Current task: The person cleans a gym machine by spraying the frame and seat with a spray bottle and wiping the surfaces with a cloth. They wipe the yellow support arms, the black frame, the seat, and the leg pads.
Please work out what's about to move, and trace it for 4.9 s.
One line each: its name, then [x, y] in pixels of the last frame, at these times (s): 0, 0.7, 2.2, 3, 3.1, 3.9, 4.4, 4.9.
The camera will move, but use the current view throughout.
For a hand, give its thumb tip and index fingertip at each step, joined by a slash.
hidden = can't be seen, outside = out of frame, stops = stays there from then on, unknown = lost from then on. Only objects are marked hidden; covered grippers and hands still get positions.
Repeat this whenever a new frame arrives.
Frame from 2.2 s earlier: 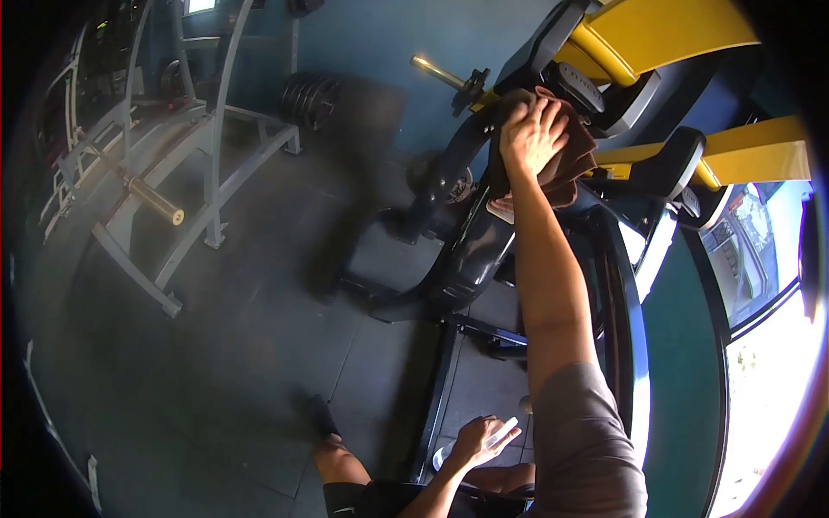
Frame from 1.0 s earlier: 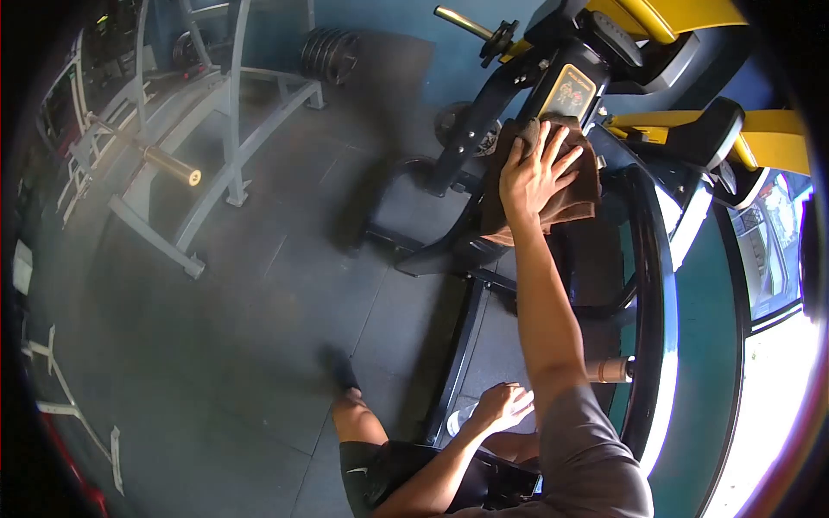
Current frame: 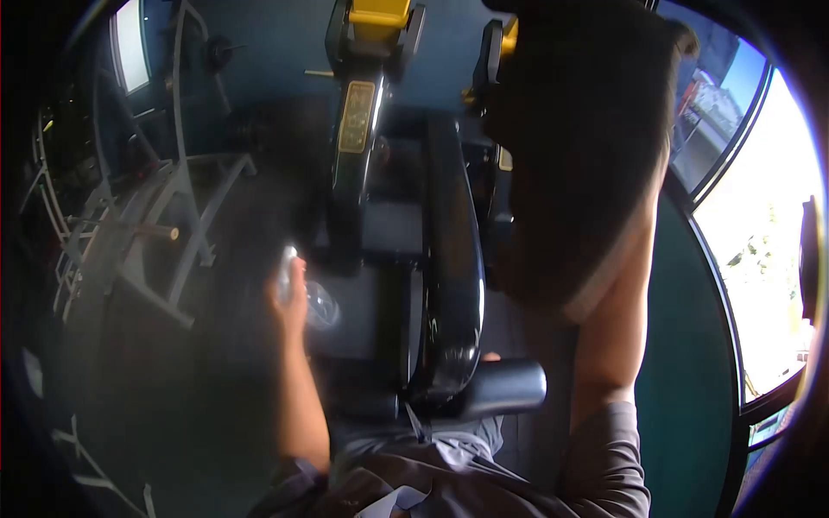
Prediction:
brown cleaning cloth: [580, 155] [456, 308] [446, 304] [452, 280] [449, 265] [450, 263] [445, 194] [459, 293]
clear spray bottle with white nozzle: [308, 293] [324, 419] [336, 451] [352, 435] [355, 432] [353, 425] [371, 410] [358, 384]
left hand: [296, 261]/[302, 265] [295, 386]/[296, 381] [310, 423]/[330, 422] [363, 423]/[364, 420] [363, 419]/[364, 417] [369, 413]/[365, 407] [382, 405]/[372, 393] [360, 372]/[351, 361]
right hand: [614, 68]/[545, 47] [430, 342]/[444, 288] [424, 321]/[441, 269] [429, 261]/[453, 220] [426, 239]/[445, 199] [437, 296]/[449, 240] [428, 207]/[444, 173] [442, 327]/[466, 264]

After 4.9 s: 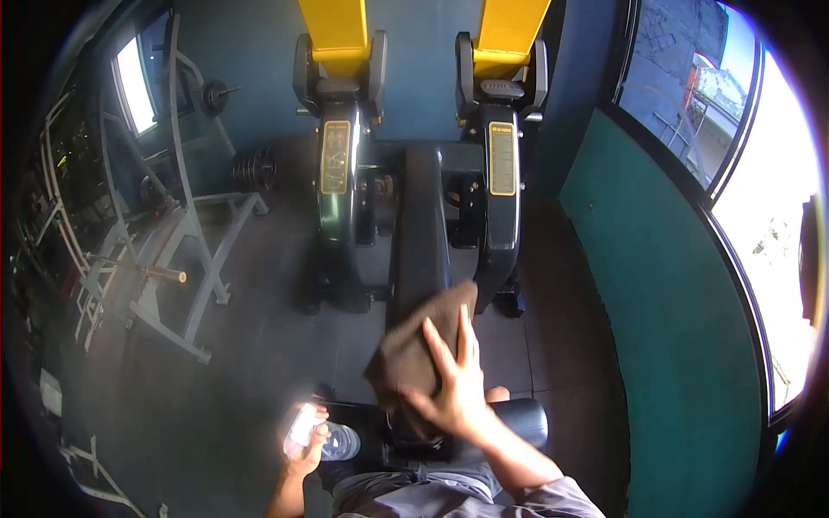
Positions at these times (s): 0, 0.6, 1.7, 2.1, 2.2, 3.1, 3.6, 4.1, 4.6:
brown cleaning cloth: [421, 352] [459, 380] [495, 154] [498, 159] [497, 138] [503, 248] [328, 67] [310, 117] [332, 125]
clear spray bottle with white nozzle: [325, 436] [330, 420] [319, 371] [298, 380] [303, 374] [320, 361] [311, 316] [317, 317] [307, 314]
left hand: [326, 426]/[320, 415] [323, 400]/[320, 399] [307, 351]/[306, 351] [296, 362]/[281, 357] [301, 355]/[289, 352] [306, 341]/[303, 338] [307, 294]/[305, 298] [319, 300]/[318, 303] [311, 297]/[310, 301]
right hand: [405, 386]/[425, 322] [477, 379]/[475, 358] [504, 147]/[504, 144] [473, 155]/[497, 128] [476, 132]/[501, 109] [518, 238]/[525, 227] [325, 48]/[337, 34] [306, 114]/[316, 107] [327, 136]/[340, 107]

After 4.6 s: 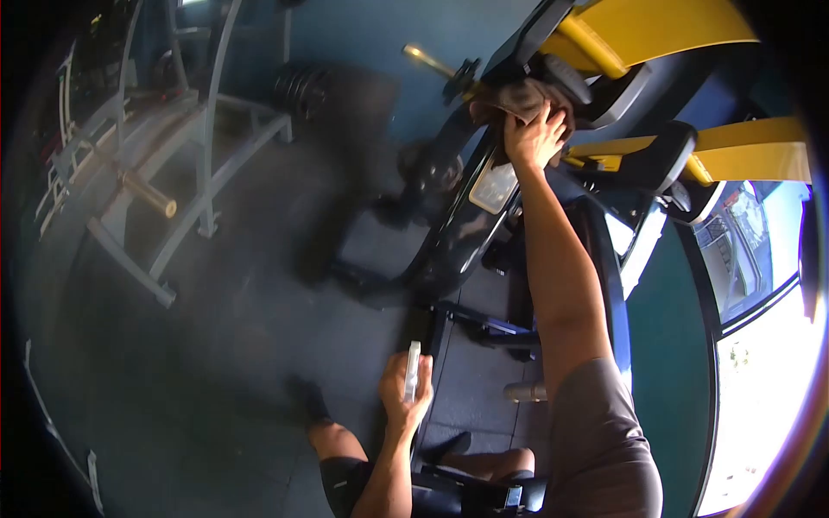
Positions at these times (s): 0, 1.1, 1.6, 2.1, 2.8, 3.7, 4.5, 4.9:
brown cleaning cloth: [522, 114] [596, 509] [613, 316] [608, 472] [595, 470] [601, 484] [626, 506] outside
clear spray bottle with white nozzle: [413, 379] outside outside hidden hidden outside outside outside
left hand: [428, 358]/[419, 360] outside outside unknown
right hand: [507, 122]/[546, 101] outside/[621, 490] [597, 328]/[618, 280] outside/[618, 451] [585, 475]/[627, 426] [590, 494]/[631, 445] [645, 501]/[653, 480] outside/[642, 509]

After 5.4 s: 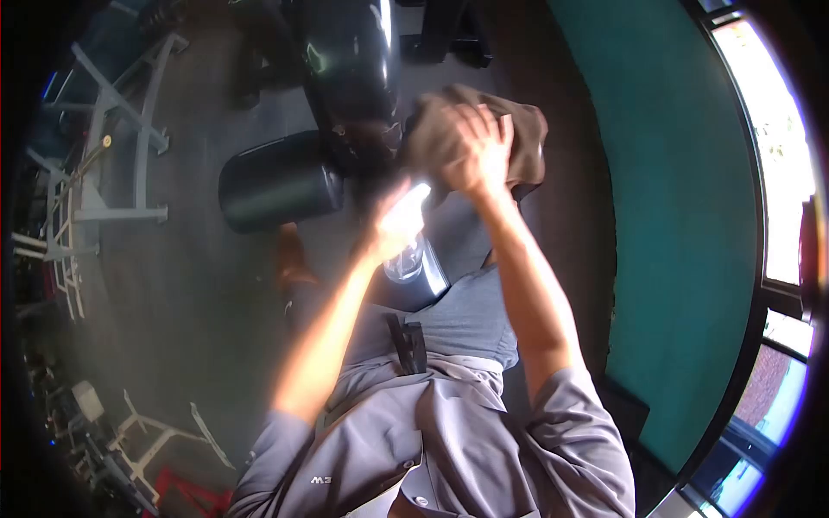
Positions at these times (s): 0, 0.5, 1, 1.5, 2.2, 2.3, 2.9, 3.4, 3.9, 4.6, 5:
brown cleaning cloth: [477, 140] [481, 142] [453, 133] [421, 128] [463, 141] [467, 134] [504, 139] [492, 139] [472, 140] [495, 148] [475, 131]
clear spray bottle with white nozzle: [405, 243] [407, 244] [414, 244] [406, 255] [418, 257] [415, 260] [410, 222] [409, 251] [399, 258] [400, 261] [396, 266]
left hand: [416, 215]/[416, 188] [413, 224]/[410, 188] [426, 227]/[409, 179] [417, 228]/[414, 202] [427, 240]/[407, 183] [426, 244]/[408, 185] [428, 194]/[426, 173] [413, 221]/[406, 192] [418, 238]/[409, 186] [416, 236]/[416, 207] [413, 242]/[406, 197]
right hand: [451, 148]/[456, 111] [445, 150]/[456, 114] [393, 102]/[415, 114] [407, 111]/[390, 115] [416, 140]/[426, 113] [432, 129]/[445, 110] [518, 134]/[520, 122] [467, 163]/[482, 133] [435, 114]/[455, 102] [486, 170]/[507, 143] [464, 129]/[480, 116]

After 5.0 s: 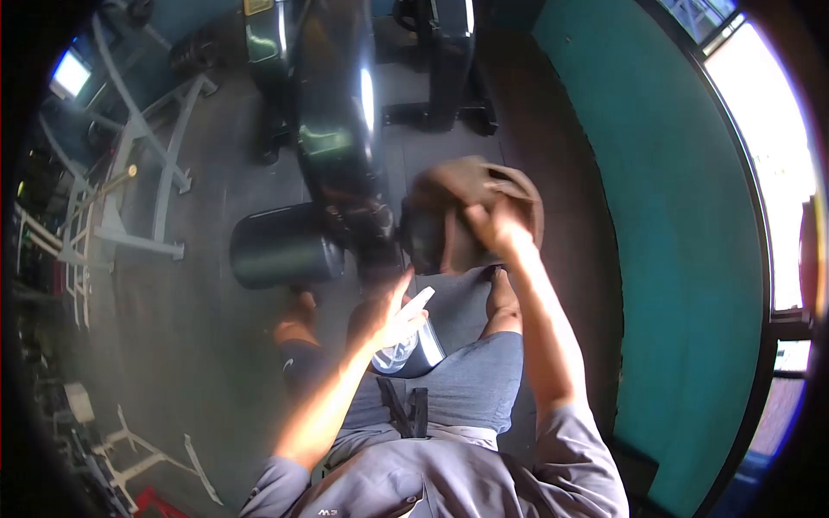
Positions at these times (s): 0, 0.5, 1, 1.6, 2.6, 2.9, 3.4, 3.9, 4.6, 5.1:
brown cleaning cloth: [477, 210] [499, 218] [489, 222] [483, 226] [515, 206] [540, 215] [524, 212] [482, 226] [483, 231] [401, 207]
clear spray bottle with white nozzle: [398, 337] [400, 300] [396, 328] [396, 331] [408, 326] [407, 326] [413, 325] [400, 339] [385, 342] [336, 358]
left hand: [415, 315]/[410, 272] [417, 272]/[419, 248] [412, 299]/[401, 267] [415, 317]/[410, 276] [423, 312]/[400, 253] [427, 313]/[402, 252] [427, 316]/[406, 254] [410, 327]/[407, 270] [413, 322]/[411, 305] [364, 346]/[356, 335]
right hand: [466, 208]/[482, 194] [503, 214]/[515, 194] [474, 231]/[495, 202] [457, 236]/[466, 212] [525, 193]/[519, 191] [534, 210]/[520, 207] [533, 206]/[522, 202] [438, 260]/[455, 215] [457, 258]/[462, 221] [366, 210]/[389, 183]

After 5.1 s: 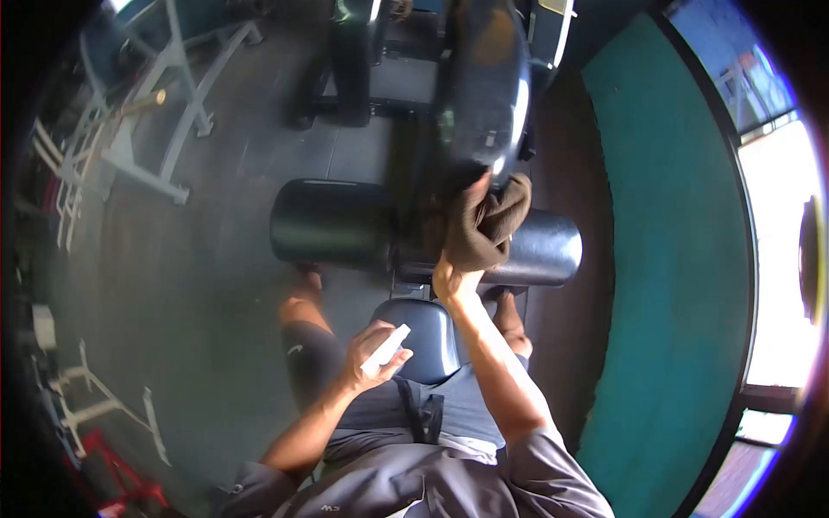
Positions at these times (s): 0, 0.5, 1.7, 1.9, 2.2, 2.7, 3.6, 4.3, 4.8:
brown cleaning cloth: [488, 223] [498, 76] [390, 284] [409, 281] [411, 280] [457, 303] [475, 310] [571, 256] [586, 307]
clear spray bottle with white nozzle: [378, 357] [443, 260] [340, 356] [340, 361] [344, 368] [349, 355] [397, 363] [391, 358] [322, 300]
left hand: [410, 349]/[404, 337] [471, 241]/[454, 210] [347, 336]/[336, 326] [343, 341]/[334, 330] [345, 349]/[337, 337] [358, 347]/[354, 337] [406, 353]/[404, 347] [387, 342]/[387, 320] [325, 265]/[321, 245]
right hand: [453, 215]/[482, 196] [503, 0]/[502, 18] [400, 289]/[409, 274] [426, 276]/[417, 269] [435, 283]/[427, 275] [427, 318]/[443, 296] [496, 305]/[485, 298] [576, 256]/[582, 243] [569, 319]/[617, 307]

